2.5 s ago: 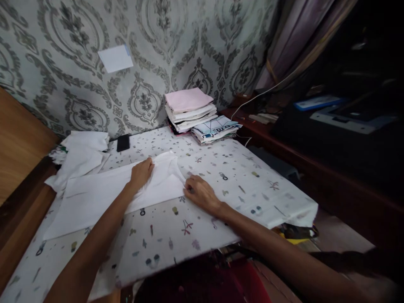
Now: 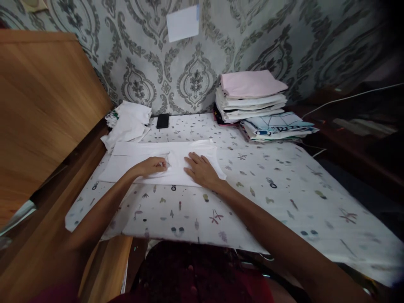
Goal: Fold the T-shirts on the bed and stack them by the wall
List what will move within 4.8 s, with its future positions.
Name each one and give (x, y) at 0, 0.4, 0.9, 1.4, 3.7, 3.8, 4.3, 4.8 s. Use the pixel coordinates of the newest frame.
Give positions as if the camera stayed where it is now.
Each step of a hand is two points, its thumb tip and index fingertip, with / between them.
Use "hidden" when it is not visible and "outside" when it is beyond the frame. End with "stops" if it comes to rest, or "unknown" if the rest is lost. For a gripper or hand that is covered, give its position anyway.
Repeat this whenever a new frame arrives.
plain white T-shirt: (165, 160) (161, 163) (160, 160) (159, 159) (181, 161) (182, 161) (183, 158) (183, 154)
left hand: (167, 169)/(164, 170) (150, 168)/(150, 166) (147, 187)/(149, 189) (132, 176)/(134, 169) (157, 144)/(155, 146) (160, 145)/(159, 147) (165, 155)/(165, 147) (173, 155)/(171, 148)
right hand: (186, 168)/(184, 159) (187, 168)/(185, 159) (162, 174)/(158, 174) (157, 181)/(151, 176) (169, 146)/(156, 150) (169, 147)/(156, 150) (165, 146)/(151, 149) unknown

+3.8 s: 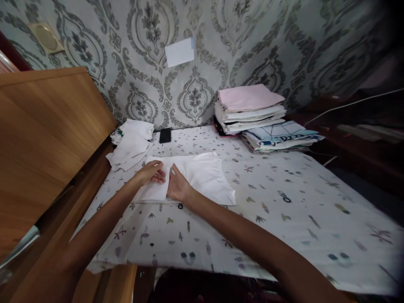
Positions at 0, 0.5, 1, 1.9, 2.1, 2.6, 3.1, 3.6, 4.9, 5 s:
plain white T-shirt: (187, 177) (188, 174) (187, 170) (187, 185) (184, 183) (183, 183) (183, 174) (188, 179) (190, 184) (196, 177)
left hand: (164, 162)/(163, 164) (169, 171)/(169, 163) (177, 171)/(175, 164) (184, 178)/(180, 167) (175, 189)/(171, 176) (136, 205)/(144, 204) (142, 170)/(145, 169) (151, 159)/(153, 159) (173, 160)/(170, 160) (190, 154)/(187, 156)

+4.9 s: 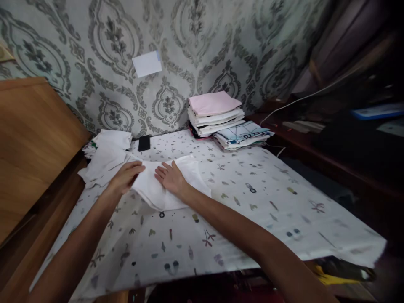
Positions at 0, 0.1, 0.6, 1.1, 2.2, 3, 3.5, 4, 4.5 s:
plain white T-shirt: (169, 189) (174, 182) (183, 177) (185, 179) (187, 176) (187, 182) (189, 185) (177, 194) (188, 173)
left hand: (148, 168)/(146, 169) (164, 161)/(163, 163) (195, 170)/(192, 162) (201, 174)/(198, 166) (162, 161)/(164, 162) (177, 206)/(176, 201) (173, 188)/(166, 189) (160, 194)/(155, 196) (170, 172)/(164, 169)
right hand: (173, 160)/(160, 162) (178, 159)/(162, 161) (202, 155)/(185, 153) (210, 157)/(193, 157) (167, 206)/(160, 193) (179, 169)/(178, 165) (179, 163)/(176, 162) (174, 170)/(175, 166) (204, 145)/(200, 140)

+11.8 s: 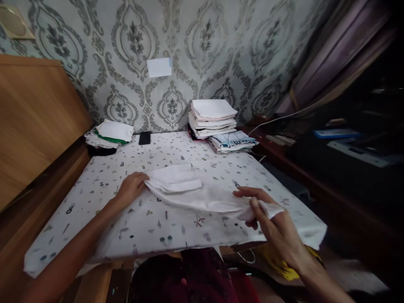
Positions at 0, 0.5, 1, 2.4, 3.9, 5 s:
white T-shirt with plaid letters: (196, 192) (190, 181) (173, 193) (171, 192) (173, 185) (170, 193)
left hand: (143, 182)/(150, 180) (100, 117)/(106, 117) (126, 165)/(127, 164) (119, 154)/(117, 157) (107, 184)/(103, 188) (135, 167)/(130, 161)

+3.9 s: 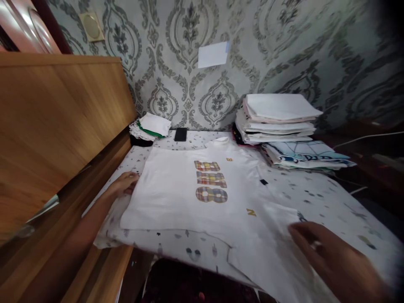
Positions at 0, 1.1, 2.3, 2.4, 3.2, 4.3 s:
white T-shirt with plaid letters: (205, 192) (203, 196) (206, 192) (207, 191) (215, 197) (204, 198)
left hand: (143, 176)/(139, 178) (168, 163)/(164, 156) (150, 202)/(150, 187) (146, 205)/(147, 190) (190, 219)/(191, 220) (175, 158)/(175, 152)
right hand: (282, 224)/(281, 225) (221, 174)/(221, 164) (251, 258)/(239, 230) (260, 290)/(247, 252) (284, 282)/(278, 289) (230, 156)/(227, 153)

